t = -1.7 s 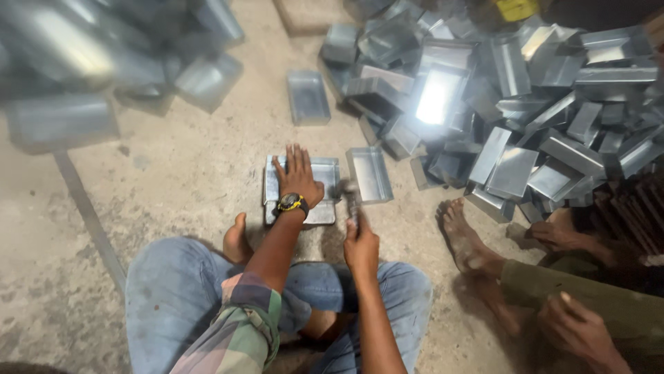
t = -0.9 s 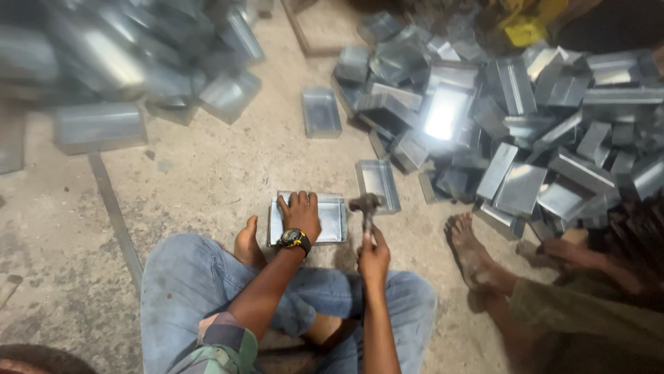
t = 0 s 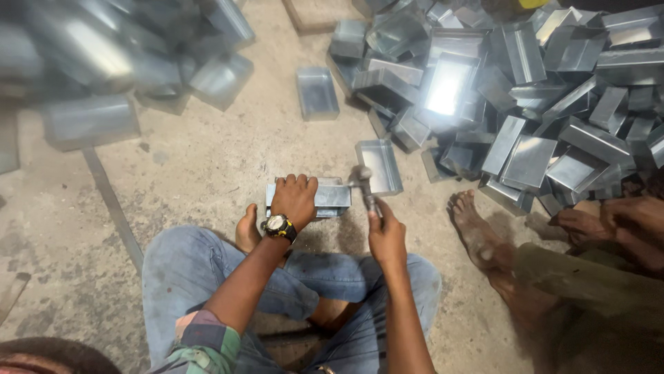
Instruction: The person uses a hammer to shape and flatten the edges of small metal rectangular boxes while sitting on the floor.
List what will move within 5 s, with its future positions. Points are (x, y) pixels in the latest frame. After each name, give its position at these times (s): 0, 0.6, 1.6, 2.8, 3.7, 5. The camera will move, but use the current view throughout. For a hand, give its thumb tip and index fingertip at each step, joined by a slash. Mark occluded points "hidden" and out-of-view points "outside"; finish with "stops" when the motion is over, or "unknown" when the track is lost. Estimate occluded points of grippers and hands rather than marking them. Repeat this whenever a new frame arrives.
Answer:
ball-peen hammer: (370, 204) (436, 190) (392, 169) (321, 191) (366, 203) (361, 159)
rectangular sheet-metal box: (308, 198) (332, 183) (328, 185) (331, 182) (302, 196) (318, 187)
left hand: (308, 194)/(310, 186) (309, 196)/(305, 182) (306, 199)/(297, 184) (308, 196)/(298, 181) (304, 188)/(305, 183) (289, 200)/(280, 181)
right hand: (377, 210)/(385, 194) (429, 212)/(439, 189) (350, 188)/(353, 180) (322, 203)/(333, 203) (367, 206)/(374, 203) (355, 167)/(344, 164)

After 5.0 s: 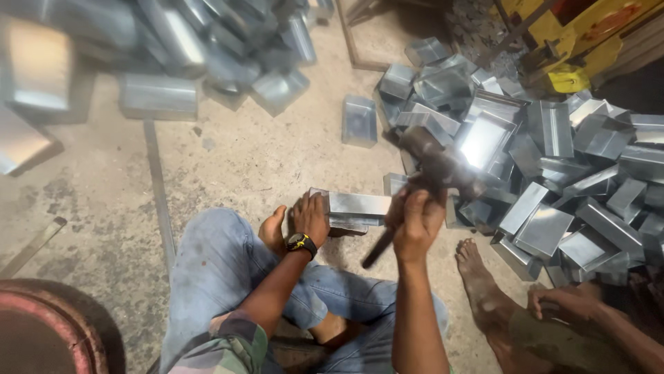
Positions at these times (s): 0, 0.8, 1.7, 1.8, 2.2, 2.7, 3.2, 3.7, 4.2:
ball-peen hammer: (419, 189) (360, 214) (437, 246) (441, 245) (427, 239) (391, 224) (431, 225) (421, 198) (570, 223)
rectangular sheet-metal box: (351, 209) (354, 198) (373, 194) (372, 189) (334, 199) (335, 199) (360, 202) (361, 203) (369, 206)
left hand: (321, 214)/(318, 195) (321, 213)/(316, 197) (361, 190)/(344, 170) (354, 192)/(344, 179) (343, 210)/(349, 194) (346, 203)/(347, 196) (340, 210)/(337, 192) (344, 214)/(335, 194) (350, 215)/(345, 201)
right hand: (413, 194)/(401, 190) (351, 217)/(357, 211) (432, 234)/(428, 236) (436, 238)/(432, 241) (426, 238)/(425, 231) (392, 219)/(392, 213) (432, 218)/(427, 210) (430, 209)/(410, 205) (602, 220)/(571, 204)

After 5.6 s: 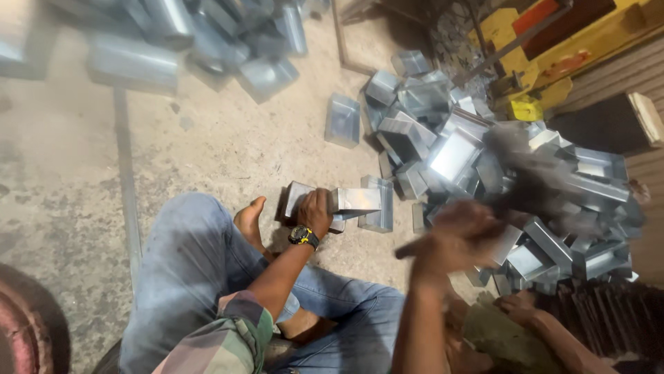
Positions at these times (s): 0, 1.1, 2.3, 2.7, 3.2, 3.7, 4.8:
ball-peen hammer: (498, 208) (358, 211) (404, 252) (380, 251) (429, 241) (439, 223) (363, 211)
rectangular sheet-metal box: (351, 203) (351, 205) (316, 208) (315, 209) (344, 203) (348, 211) (351, 206)
right hand: (455, 209)/(473, 193) (359, 218)/(373, 200) (395, 255)/(402, 240) (373, 253)/(381, 240) (423, 250)/(437, 235) (396, 212)/(406, 188) (366, 223)/(374, 206)

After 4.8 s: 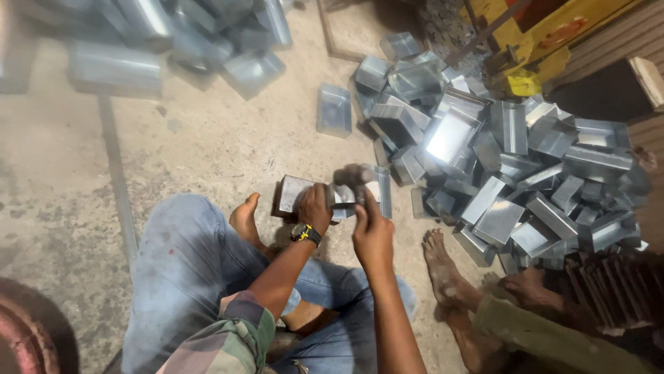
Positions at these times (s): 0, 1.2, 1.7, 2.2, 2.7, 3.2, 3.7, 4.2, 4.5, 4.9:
ball-peen hammer: (361, 199) (386, 237) (384, 237) (365, 237) (369, 245) (371, 243) (368, 269) (358, 262) (350, 249) (357, 246)
rectangular sheet-metal box: (351, 197) (313, 208) (317, 205) (318, 205) (320, 215) (319, 217) (318, 209) (295, 186) (339, 185) (360, 187)
left hand: (328, 207)/(327, 192) (318, 206)/(315, 199) (328, 206)/(332, 199) (326, 207)/(332, 191) (293, 205)/(283, 211) (297, 209)/(281, 226) (322, 177)/(327, 170) (268, 187)/(260, 171) (333, 198)/(332, 170) (367, 214)/(367, 180)
right hand: (364, 212)/(371, 194) (381, 240)/(392, 227) (381, 241)/(390, 229) (362, 240)/(368, 228) (368, 243)/(375, 232) (370, 243)/(376, 231) (369, 260)/(377, 250) (355, 259)/(367, 246) (346, 253)/(356, 238) (352, 250)/(362, 235)

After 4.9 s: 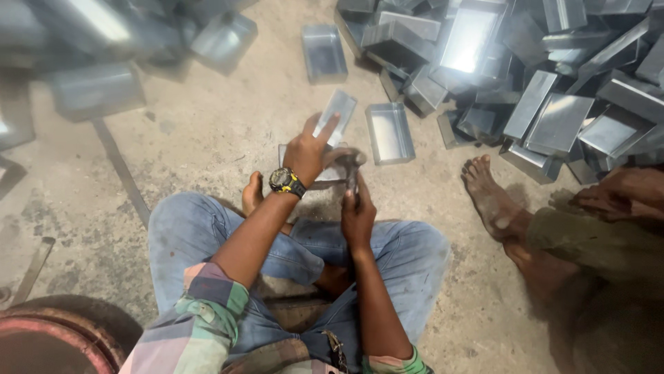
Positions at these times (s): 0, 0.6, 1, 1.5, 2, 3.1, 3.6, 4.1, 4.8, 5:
ball-peen hammer: (353, 185) (332, 184) (327, 178) (334, 179) (318, 180) (379, 183) (331, 170) (299, 157) (391, 184) (399, 189)
rectangular sheet-metal box: (331, 122) (335, 123) (344, 126) (341, 132) (335, 128) (296, 155) (326, 145) (323, 143) (258, 89) outside
left hand: (349, 149)/(337, 111) (349, 127)/(345, 102) (363, 106)/(368, 106) (361, 106)/(355, 112) (354, 108)/(337, 122) (308, 151)/(313, 118) (289, 165)/(279, 152) (289, 169)/(281, 154) (234, 117)/(235, 119) outside
right hand: (348, 191)/(357, 171) (333, 193)/(338, 174) (329, 190)/(335, 168) (331, 184)/(336, 162) (321, 192)/(325, 172) (377, 180)/(385, 167) (330, 178)/(341, 152) (305, 164)/(305, 136) (381, 187)/(400, 167) (391, 191)/(411, 174)

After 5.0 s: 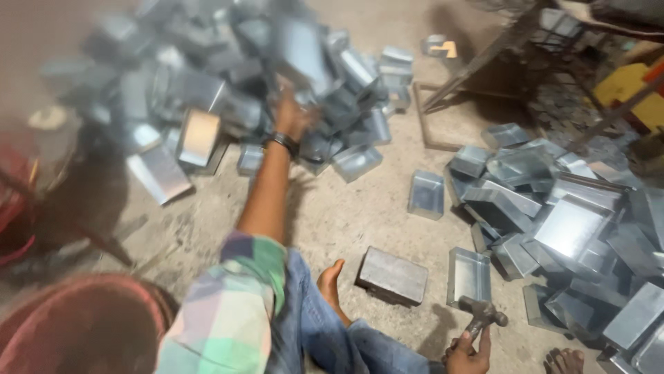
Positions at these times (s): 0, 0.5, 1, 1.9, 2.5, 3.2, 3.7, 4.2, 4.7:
ball-peen hammer: (471, 335) (447, 336) (426, 313) (441, 317) (452, 307) (459, 316) (480, 301) (460, 312) (457, 304)
rectangular sheet-metal box: (426, 194) (426, 194) (426, 194) (388, 257) (402, 263) (405, 264) (394, 277) (392, 281) (398, 261)
left hand: (297, 111)/(285, 113) (385, 241)/(386, 229) (418, 229)/(423, 200) (426, 281)/(422, 277) (416, 260)/(410, 231) (411, 263)/(410, 233) (400, 278)/(401, 243) (406, 264)/(400, 250) (409, 271)/(402, 238)
right hand: (463, 333)/(487, 325) (438, 337)/(459, 325) (418, 323)/(433, 308) (435, 314)/(444, 310) (451, 318)/(461, 304) (451, 327)/(465, 315) (470, 315)/(491, 299) (458, 317)/(466, 308) (455, 310)/(464, 299)

